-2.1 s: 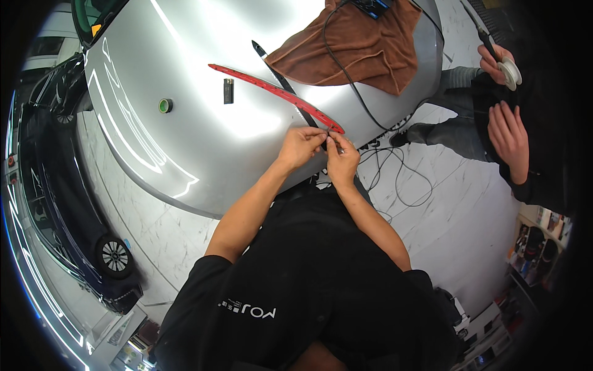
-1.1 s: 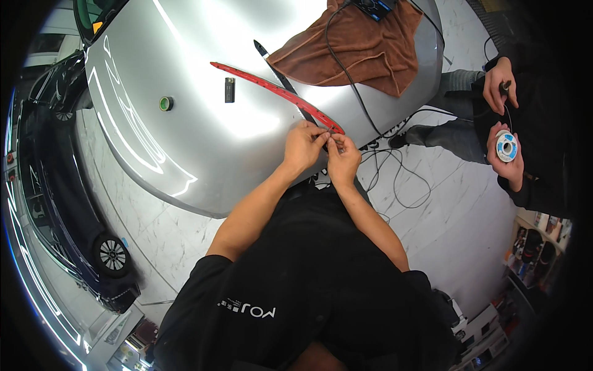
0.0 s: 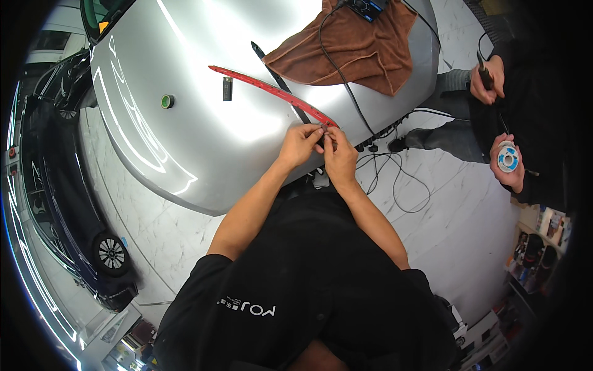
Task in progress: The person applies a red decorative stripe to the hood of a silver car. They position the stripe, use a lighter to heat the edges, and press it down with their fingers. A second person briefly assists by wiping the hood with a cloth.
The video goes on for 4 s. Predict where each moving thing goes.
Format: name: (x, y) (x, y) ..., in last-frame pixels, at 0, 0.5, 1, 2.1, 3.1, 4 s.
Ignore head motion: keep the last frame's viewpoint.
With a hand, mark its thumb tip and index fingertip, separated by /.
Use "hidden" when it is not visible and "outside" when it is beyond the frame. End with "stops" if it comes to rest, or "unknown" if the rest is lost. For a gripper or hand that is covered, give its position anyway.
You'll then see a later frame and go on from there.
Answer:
black tape roll with green core: (168, 101) (168, 101) (168, 101) (170, 111) (338, 162) (332, 153)
left hand: (321, 130)/(326, 130) (323, 133)/(328, 131) (329, 131)/(331, 131) (345, 132)/(341, 121) (329, 168)/(327, 159) (326, 155)/(323, 157)
right hand: (327, 135)/(329, 129) (327, 130)/(324, 125) (335, 125)/(332, 114) (186, 116)/(184, 111) (337, 172)/(338, 167) (334, 159)/(334, 150)

